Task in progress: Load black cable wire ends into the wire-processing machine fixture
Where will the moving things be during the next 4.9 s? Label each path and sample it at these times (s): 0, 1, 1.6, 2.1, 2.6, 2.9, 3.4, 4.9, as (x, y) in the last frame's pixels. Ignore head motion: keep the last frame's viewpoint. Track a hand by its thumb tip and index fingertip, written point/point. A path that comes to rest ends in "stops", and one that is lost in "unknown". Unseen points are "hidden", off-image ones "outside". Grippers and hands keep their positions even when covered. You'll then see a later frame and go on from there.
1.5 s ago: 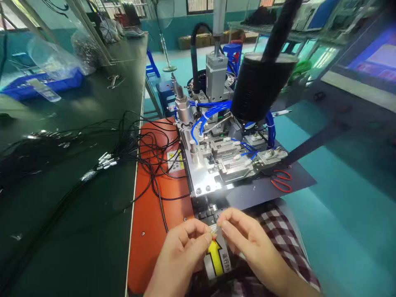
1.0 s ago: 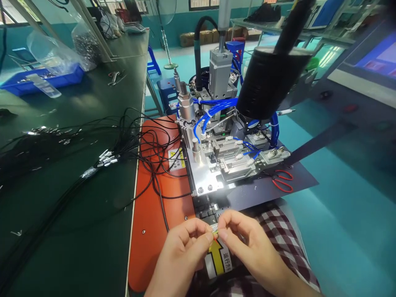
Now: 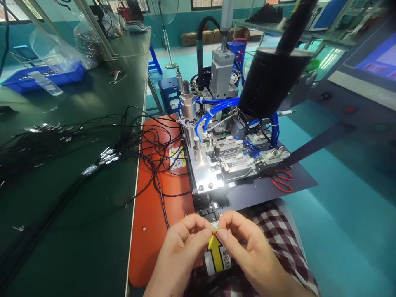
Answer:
right hand: (218, 226)/(221, 237) (217, 225)/(222, 236) (225, 230)/(223, 241) (224, 228)/(225, 235) (215, 230)/(221, 236) (214, 231)/(221, 237) (222, 228)/(223, 232) (219, 230)/(221, 235)

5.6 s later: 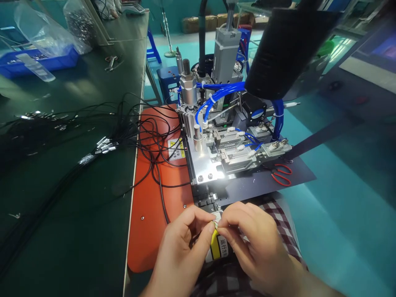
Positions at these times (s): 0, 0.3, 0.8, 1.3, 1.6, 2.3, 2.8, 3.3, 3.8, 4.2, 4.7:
black cable with colored wire ends: (215, 225) (217, 224) (217, 225) (216, 225) (213, 220) (212, 216) (211, 217) (210, 216) (209, 216) (208, 216) (215, 214)
left hand: (218, 224)/(218, 225) (218, 227)/(221, 231) (222, 224)/(215, 228) (218, 224)/(214, 232) (214, 217)/(209, 226) (215, 215)/(210, 225) (215, 215)/(210, 224) (216, 216)/(209, 225) (213, 214)/(207, 227) (211, 213)/(206, 224) (216, 216)/(214, 217)
right hand: (224, 228)/(223, 238) (221, 216)/(228, 232) (216, 213)/(225, 225) (214, 213)/(224, 225) (218, 211)/(220, 221) (216, 212)/(219, 221) (211, 216)/(215, 223) (211, 213)/(214, 221) (212, 213)/(211, 216) (211, 210)/(214, 222) (217, 207)/(223, 217)

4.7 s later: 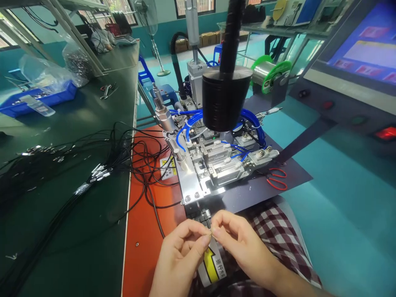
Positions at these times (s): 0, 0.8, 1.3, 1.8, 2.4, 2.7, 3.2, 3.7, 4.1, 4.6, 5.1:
black cable with colored wire ends: (210, 233) (209, 215) stops
left hand: (211, 235)/(210, 236) (194, 230)/(208, 218) (192, 233)/(209, 217) (195, 236)/(209, 216) (196, 236)/(211, 216) (197, 233)/(210, 217) (197, 236)/(211, 216) (198, 232)/(210, 217) (197, 235)/(211, 218) (201, 230)/(211, 217) (198, 231)/(210, 217)
right hand: (211, 225)/(219, 235) (210, 209)/(217, 217) (212, 210)/(218, 218) (212, 209)/(218, 217) (212, 209)/(218, 218) (213, 209)/(218, 219) (213, 208)/(217, 219) (215, 209)/(217, 216) (216, 208)/(218, 216) (211, 211)/(213, 216) (214, 211)/(218, 220)

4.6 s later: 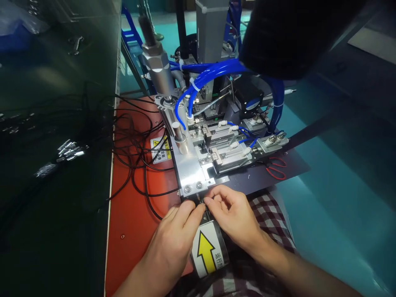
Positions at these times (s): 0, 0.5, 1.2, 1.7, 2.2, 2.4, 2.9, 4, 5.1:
black cable with colored wire ends: (204, 203) (207, 205) (207, 204) (206, 204) (205, 203) (205, 205) (204, 205) (202, 208) (202, 212)
left hand: (196, 220)/(207, 206) (193, 220)/(206, 206) (193, 222)/(206, 206) (192, 218)/(206, 205) (179, 227)/(197, 207) (180, 221)/(197, 209) (179, 215)/(193, 206) (162, 214)/(170, 211) (159, 230)/(177, 205)
right hand: (207, 200)/(209, 205) (211, 200)/(214, 208) (212, 201)/(214, 209) (207, 195)/(213, 205) (207, 195)/(212, 206) (206, 195)/(211, 205) (204, 193)/(209, 205) stops

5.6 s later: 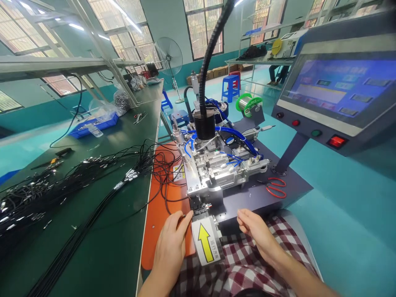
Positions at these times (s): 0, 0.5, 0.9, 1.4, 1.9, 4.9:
left hand: (176, 231)/(192, 214) (177, 238)/(191, 216) (175, 241)/(188, 219) (176, 240)/(187, 219) (176, 228)/(186, 210) unknown
right hand: (236, 210)/(243, 225) (235, 213)/(242, 228) (235, 215)/(243, 231) (235, 218)/(243, 233) (235, 219)/(243, 235) (215, 232)/(217, 233)

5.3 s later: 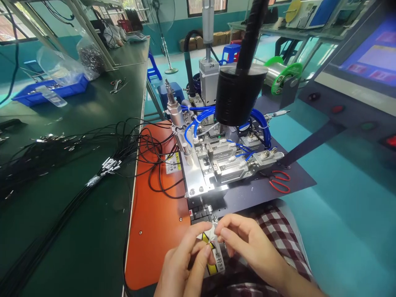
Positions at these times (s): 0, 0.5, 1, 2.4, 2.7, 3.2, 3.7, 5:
black cable with colored wire ends: (209, 242) (213, 244) (217, 250) (211, 241) (209, 241) (213, 242) (217, 243) (217, 242)
left hand: (212, 244)/(212, 227) (214, 245)/(213, 233) (219, 250)/(215, 243) (213, 239)/(213, 255) (212, 237)/(210, 237) (213, 227)/(209, 246) (218, 233)/(213, 250) (222, 239)/(212, 250)
right hand: (216, 229)/(217, 239) (214, 236)/(218, 245) (216, 238)/(221, 248) (213, 234)/(216, 239) (211, 238)/(216, 249) (215, 246)/(220, 257) (218, 234)/(223, 247) (216, 234)/(223, 243)

